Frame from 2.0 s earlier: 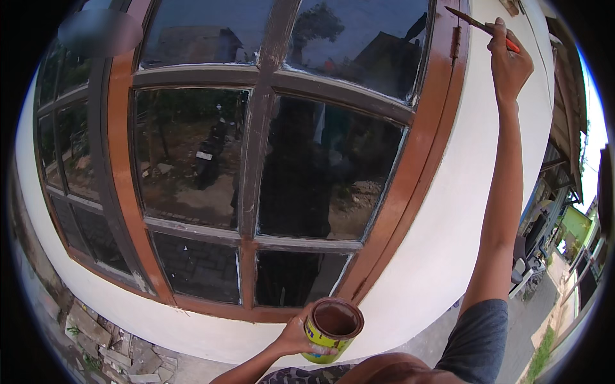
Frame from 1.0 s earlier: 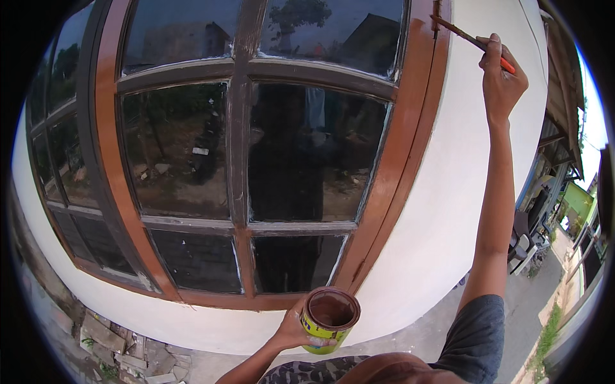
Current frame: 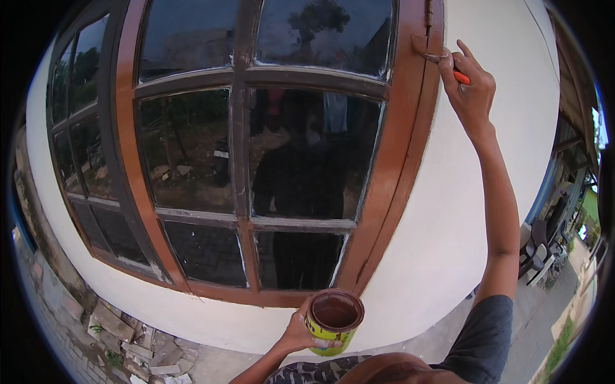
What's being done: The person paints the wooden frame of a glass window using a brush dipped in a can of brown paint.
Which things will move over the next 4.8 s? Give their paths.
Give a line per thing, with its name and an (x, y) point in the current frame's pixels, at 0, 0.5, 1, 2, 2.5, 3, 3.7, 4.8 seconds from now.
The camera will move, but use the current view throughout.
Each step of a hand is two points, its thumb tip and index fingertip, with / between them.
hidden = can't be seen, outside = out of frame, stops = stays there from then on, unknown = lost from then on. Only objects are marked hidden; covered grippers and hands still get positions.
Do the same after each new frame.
lime-green can of brown paint: (333, 322) (336, 319) (331, 316) (327, 321) (324, 323) (318, 323) (318, 321) (324, 323)
paintbrush with orange-tipped handle: (440, 60) outside (446, 81) (434, 5) (441, 11) (443, 71) (441, 40) (427, 3)
left hand: (340, 343)/(328, 295) (342, 342)/(330, 292) (338, 340)/(327, 291) (333, 346)/(323, 295) (329, 347)/(318, 298) (325, 347)/(314, 298) (324, 345)/(315, 295) (329, 345)/(318, 297)
right hand: (444, 49)/(445, 62) outside (454, 49)/(454, 72) outside/(438, 12) outside/(445, 5) (454, 33)/(449, 48) (450, 6)/(448, 21) outside

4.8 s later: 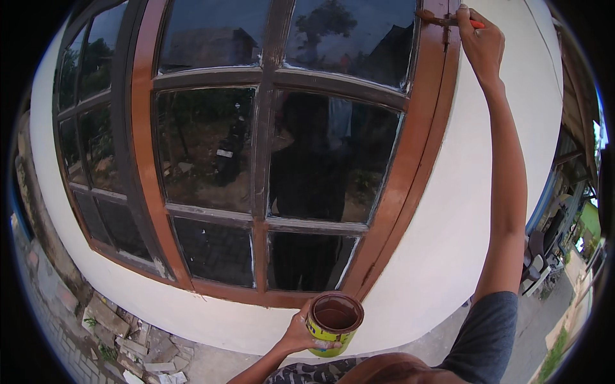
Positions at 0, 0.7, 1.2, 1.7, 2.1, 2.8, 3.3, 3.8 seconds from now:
lime-green can of brown paint: (333, 324) (330, 318) (337, 321) (358, 322) (381, 324) (389, 320) (383, 320) (371, 320)
paintbrush with orange-tipped handle: (451, 21) (451, 15) (470, 185) (425, 287) (405, 309) (424, 294) (427, 297) (415, 297)
left hand: (339, 345)/(328, 298) (336, 341)/(325, 295) (350, 341)/(330, 301) (375, 340)/(345, 304) (397, 339)/(369, 304) (405, 339)/(374, 304) (401, 335)/(371, 302) (389, 334)/(356, 305)
right hand: (463, 6)/(461, 18) (461, 1)/(461, 16) (480, 175)/(475, 182) (432, 288)/(426, 284) (407, 314)/(403, 305) (430, 288)/(427, 285) (445, 294)/(438, 295) (433, 295)/(428, 294)

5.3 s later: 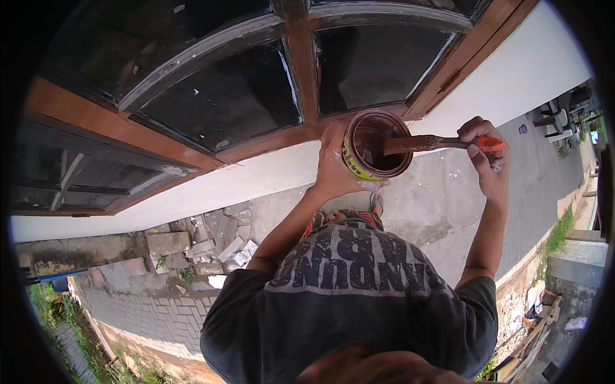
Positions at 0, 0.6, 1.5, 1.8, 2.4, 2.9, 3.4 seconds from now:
lime-green can of brown paint: (376, 145) (376, 148) (355, 172) (360, 182) (463, 205) (508, 197) (535, 162)
paintbrush with orange-tipped handle: (443, 143) (446, 141) (401, 165) (397, 176) (499, 218) (532, 204) (539, 166)
left hand: (386, 183)/(363, 120) (383, 183)/(358, 126) (367, 203)/(343, 148) (370, 212)/(351, 156) (459, 228)/(463, 180) (508, 218)/(508, 182) (536, 177)/(535, 151)
right hand: (468, 146)/(467, 140) (462, 141)/(462, 138) (411, 152)/(411, 153) (396, 176)/(401, 173) (502, 213)/(501, 214) (532, 201)/(532, 201) (567, 195)/(562, 196)

